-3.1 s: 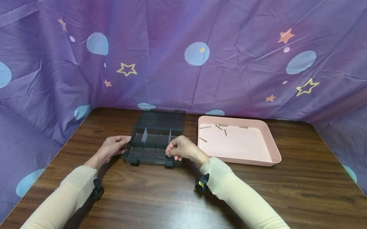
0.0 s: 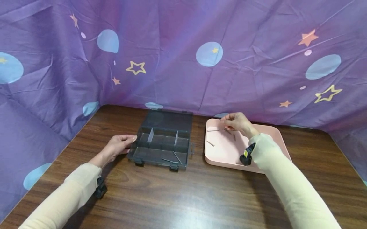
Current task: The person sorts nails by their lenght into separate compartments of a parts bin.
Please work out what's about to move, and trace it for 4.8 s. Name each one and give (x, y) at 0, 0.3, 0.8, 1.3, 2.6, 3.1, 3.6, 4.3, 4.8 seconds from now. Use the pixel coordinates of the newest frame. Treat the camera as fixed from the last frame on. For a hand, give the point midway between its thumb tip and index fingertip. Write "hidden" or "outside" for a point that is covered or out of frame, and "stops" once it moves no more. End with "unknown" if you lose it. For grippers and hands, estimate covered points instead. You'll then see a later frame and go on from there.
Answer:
long silver nail: (213, 130) (213, 130) (213, 130) hidden (213, 133) (213, 133) (214, 132) (220, 127) (217, 119)

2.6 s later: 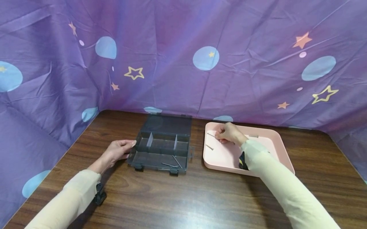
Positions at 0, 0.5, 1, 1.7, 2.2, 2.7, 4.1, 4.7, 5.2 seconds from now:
long silver nail: (212, 135) (212, 135) (213, 135) (219, 130) (216, 122) (210, 121) (183, 135) (174, 142) (170, 150)
right hand: (221, 137) (222, 138) (222, 137) (225, 131) (224, 128) (218, 127) (192, 141) (183, 148) (180, 154)

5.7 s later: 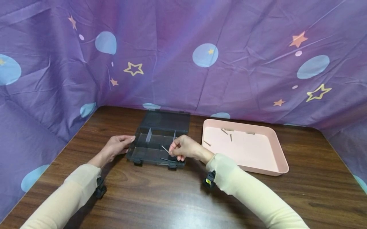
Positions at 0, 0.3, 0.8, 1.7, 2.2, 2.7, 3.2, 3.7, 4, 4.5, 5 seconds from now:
long silver nail: (166, 149) (165, 151) (166, 159) hidden hidden hidden hidden hidden hidden hidden hidden
right hand: (177, 154) (176, 155) (176, 155) (182, 145) (197, 136) (212, 134) (216, 138) (215, 142) (215, 143) stops

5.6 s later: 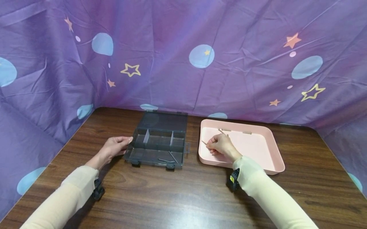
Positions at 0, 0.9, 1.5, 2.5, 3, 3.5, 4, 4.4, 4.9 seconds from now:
medium brass nail: (205, 143) (205, 142) (206, 141) (207, 138) (207, 132) (200, 129) (193, 128) (187, 129) (181, 133)
right hand: (212, 145) (213, 145) (213, 143) (215, 141) (214, 136) (207, 133) (200, 132) (194, 133) (189, 137)

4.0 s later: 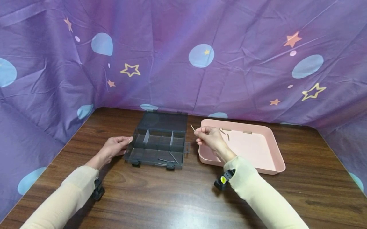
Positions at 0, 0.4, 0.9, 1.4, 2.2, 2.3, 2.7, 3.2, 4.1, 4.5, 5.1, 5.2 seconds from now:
medium brass nail: (193, 128) (187, 129) (181, 133) (177, 136) (177, 139) (177, 141) hidden hidden hidden hidden hidden hidden
right hand: (200, 132) (194, 133) (189, 137) (186, 139) (186, 142) (186, 142) (186, 142) (189, 138) (225, 131) (231, 133) (234, 136) (233, 137)

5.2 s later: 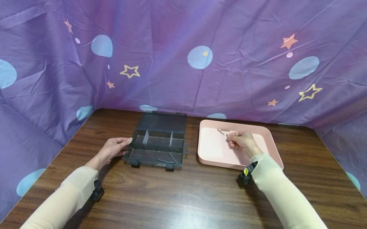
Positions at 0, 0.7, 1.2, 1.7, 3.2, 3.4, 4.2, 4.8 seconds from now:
short brass nail: (227, 137) (227, 137) (227, 138) (227, 137) (227, 137) (227, 136) (222, 131) (212, 127)
right hand: (232, 137) (231, 138) (232, 139) (233, 140) (234, 137) (234, 137) (229, 133) (218, 129)

